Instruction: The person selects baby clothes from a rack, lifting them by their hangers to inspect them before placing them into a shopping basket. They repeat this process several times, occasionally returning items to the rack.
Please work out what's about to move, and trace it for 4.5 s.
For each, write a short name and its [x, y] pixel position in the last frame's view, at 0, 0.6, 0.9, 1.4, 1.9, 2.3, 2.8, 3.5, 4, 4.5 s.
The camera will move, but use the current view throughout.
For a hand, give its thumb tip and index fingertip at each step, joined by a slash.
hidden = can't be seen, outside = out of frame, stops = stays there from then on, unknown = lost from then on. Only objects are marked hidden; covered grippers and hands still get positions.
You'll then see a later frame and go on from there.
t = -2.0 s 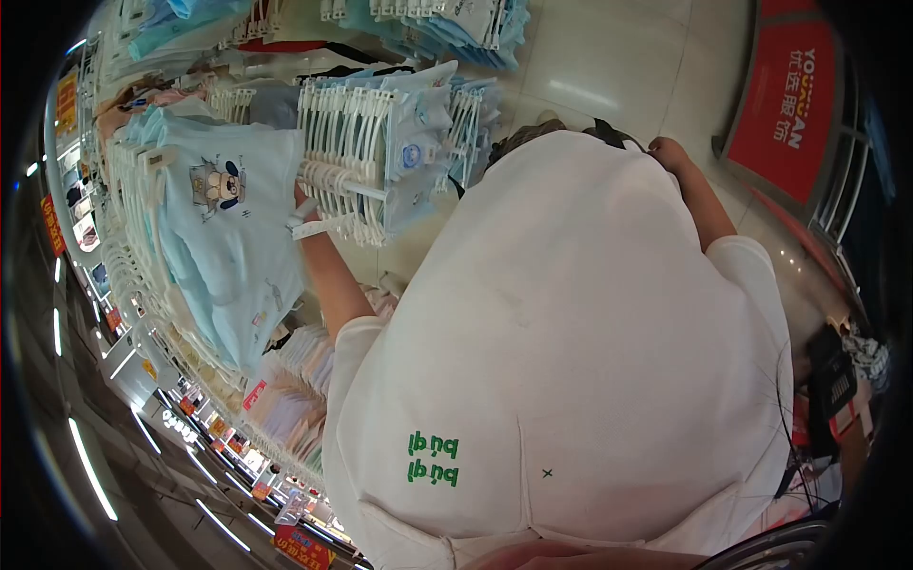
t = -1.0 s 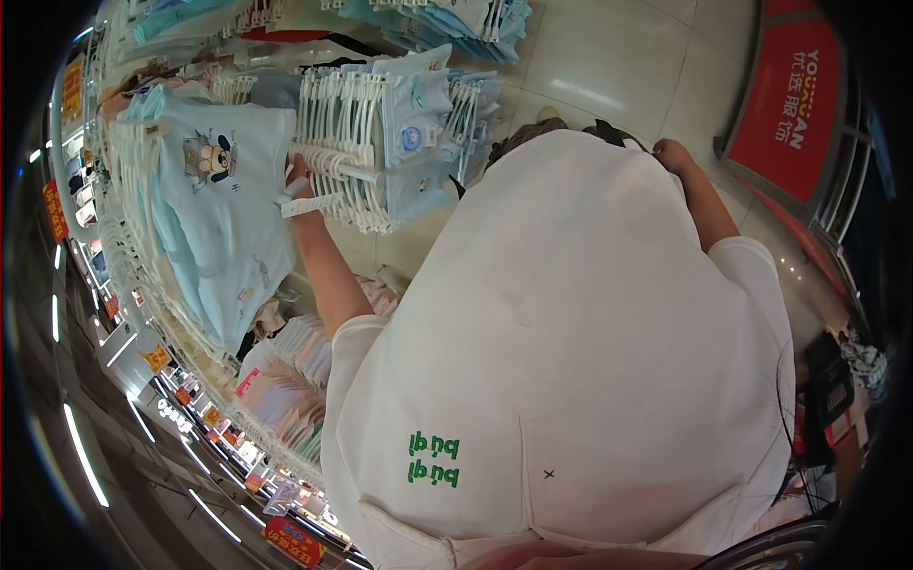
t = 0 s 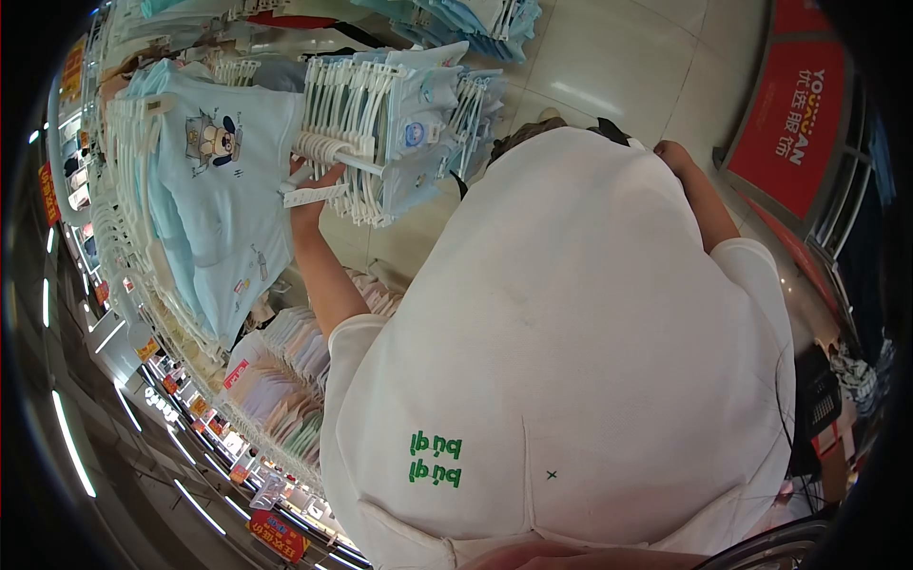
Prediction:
pale blue baby shorts with round tag on hanger: [415, 131] [415, 131] [415, 131] [415, 131] [409, 153] [408, 153] [415, 148] [416, 155] [422, 152] [453, 136]
left hand: [346, 167]/[296, 137] [346, 163]/[298, 137] [344, 159]/[299, 138] [343, 179]/[308, 171] [376, 233]/[362, 229] [381, 235]/[370, 233] [383, 233]/[376, 231] [389, 240]/[383, 239] [394, 236]/[385, 231] [363, 232]/[347, 233]
right hand: [654, 158]/[655, 153] [654, 157]/[654, 153] [654, 155]/[654, 150] [633, 130]/[635, 124] [378, 119]/[356, 121] [380, 128]/[371, 127] [393, 131]/[387, 124] [396, 138]/[391, 130] [403, 133]/[401, 121] [438, 101]/[432, 93]

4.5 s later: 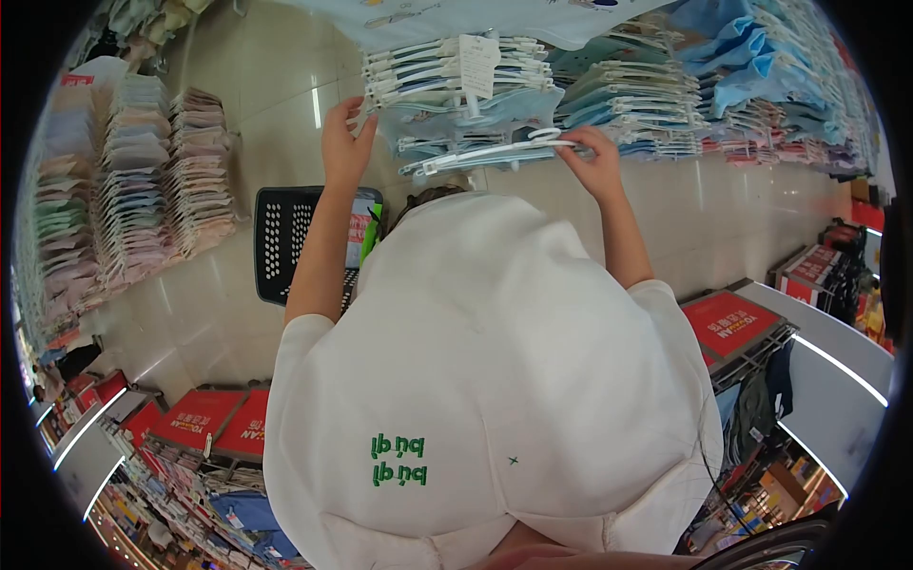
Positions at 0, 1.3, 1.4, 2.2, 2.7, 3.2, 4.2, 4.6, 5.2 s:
pale blue baby shorts with round tag on hanger: [488, 154] [448, 123] [456, 119] [467, 123] [467, 123] [463, 128] [471, 125] stops
left hand: [375, 117]/[361, 100] [398, 125]/[394, 109] [410, 119]/[408, 97] [433, 120]/[433, 104] [432, 124]/[432, 108] [429, 125]/[431, 105] [432, 126]/[431, 104] [434, 121]/[428, 100] [431, 116]/[423, 106]
right hand: [560, 147]/[563, 140] [508, 106]/[511, 87] [514, 99]/[515, 77] [516, 112]/[518, 99] [512, 116]/[512, 102] [511, 118]/[511, 107] [514, 115]/[521, 102] stops

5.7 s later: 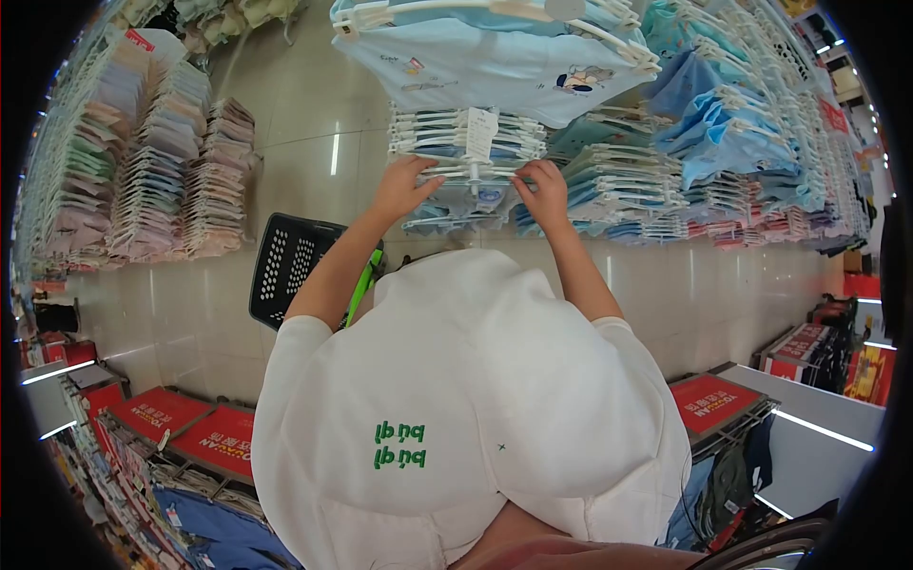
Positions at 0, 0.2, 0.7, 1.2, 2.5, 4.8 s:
light blue dog-print underpants on hanger: [492, 67] [492, 67] [492, 67] [492, 67] [473, 266] [413, 290]
left hand: [440, 180]/[434, 165] [439, 183]/[435, 166] [430, 185]/[432, 167] [357, 94]/[318, 63] [365, 274]/[339, 247] [357, 446]/[357, 445]
right hand: [516, 179]/[522, 175] [509, 180]/[516, 175] [512, 181]/[514, 174] [649, 89]/[679, 75] [541, 277]/[543, 268] [424, 289]/[424, 284]

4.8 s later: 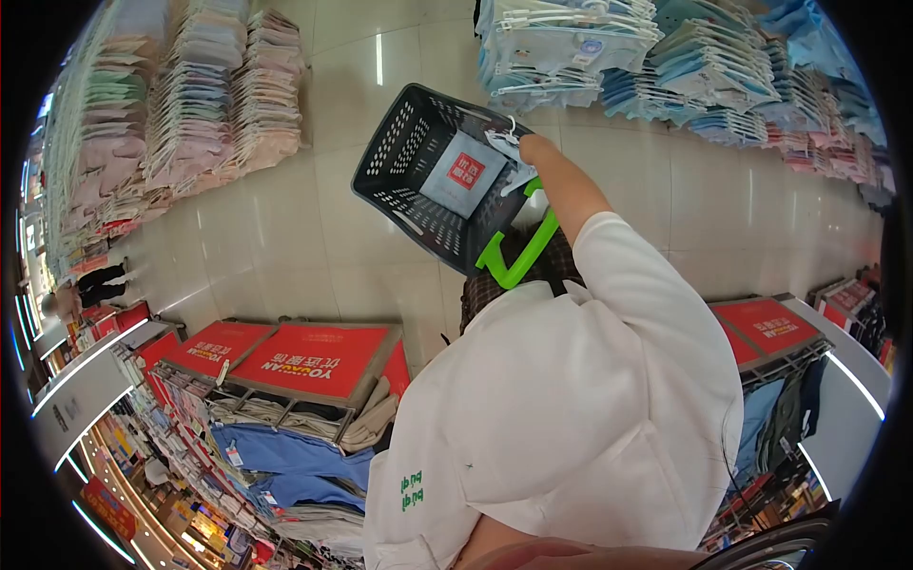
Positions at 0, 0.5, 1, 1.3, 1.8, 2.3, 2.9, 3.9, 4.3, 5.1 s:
light blue dog-print underpants on hanger: outside outside outside outside outside outside outside [583, 145] [533, 205] [488, 147]
left hand: [443, 343]/[442, 342] [439, 335]/[441, 333] [407, 230]/[409, 222] outside unknown
right hand: [526, 154]/[524, 150] [525, 159]/[524, 156] [562, 136]/[568, 133] [661, 212]/[666, 212] [687, 217]/[691, 225] [700, 123]/[694, 123] unknown

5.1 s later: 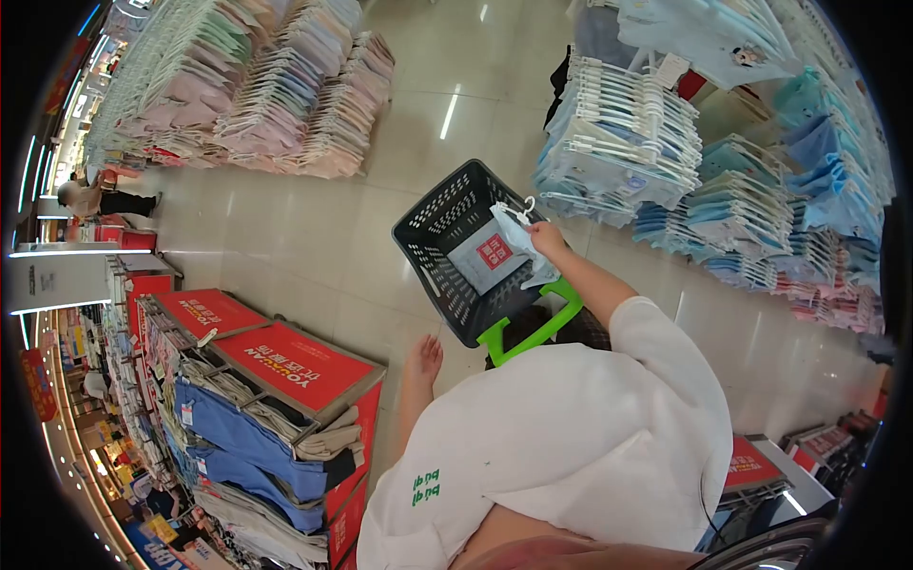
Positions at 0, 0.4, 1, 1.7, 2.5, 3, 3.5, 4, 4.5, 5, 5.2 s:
light blue dog-print underpants on hanger: [706, 40] [706, 40] [706, 40] [706, 40] [708, 33] [709, 38] [748, 71] [755, 126] [625, 223] [513, 282] [496, 282]
left hand: [424, 338]/[429, 336] [430, 385]/[435, 384] [444, 383]/[448, 381] [488, 333]/[480, 331] outside outside [689, 16]/[673, 5] [685, 67]/[672, 49] [562, 186]/[540, 160] [490, 299]/[484, 290] [465, 299]/[461, 296]
right hand: [531, 233]/[527, 230] [526, 229]/[527, 230] [518, 236]/[518, 238] [591, 215]/[586, 219] [783, 75]/[798, 58] [784, 67]/[787, 56] [822, 98]/[828, 97] [835, 154]/[845, 149] [693, 254]/[685, 233] [579, 290]/[569, 283] [545, 278]/[537, 272]

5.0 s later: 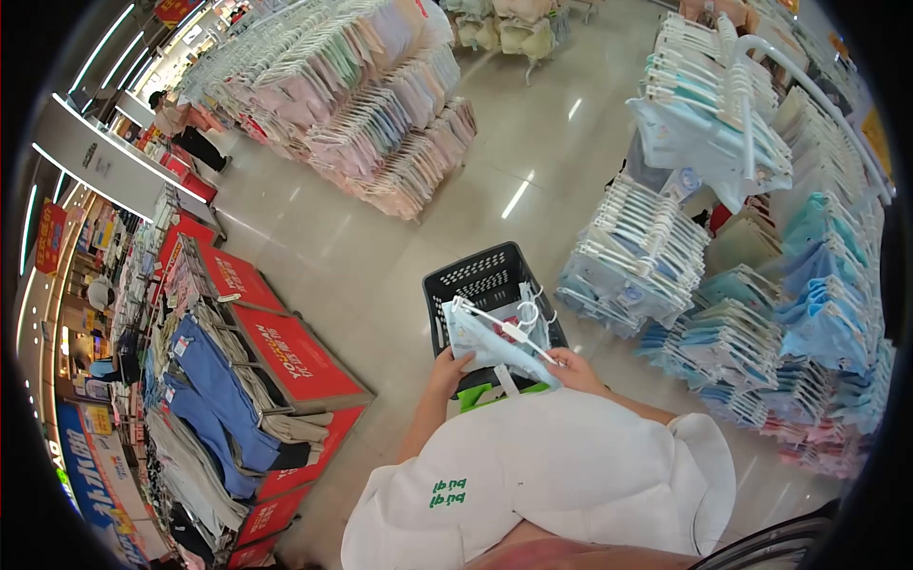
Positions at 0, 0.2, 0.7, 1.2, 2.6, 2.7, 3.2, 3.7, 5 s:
light blue dog-print underpants on hanger: [498, 346] [487, 344] [486, 324] [524, 317] [533, 320] stops
light blue dog-print underpants on hanger: [699, 151] [699, 151] [699, 151] [699, 151] [699, 151] [699, 151] [699, 151] [712, 155] [721, 264]
left hand: [474, 353]/[474, 345] [456, 349]/[455, 346] [451, 325]/[450, 323] [463, 344]/[464, 341] [463, 360]/[465, 356] [472, 352]/[474, 347] [585, 219]/[573, 196] [661, 117]/[635, 83] [656, 222]/[637, 196]
right hand: [546, 365]/[540, 357] [524, 350]/[520, 344] [510, 313]/[502, 311] [534, 303]/[529, 301] [532, 319]/[535, 310] [550, 324]/[551, 316] [754, 247]/[780, 225] [779, 179]/[793, 171] [802, 282]/[811, 269]

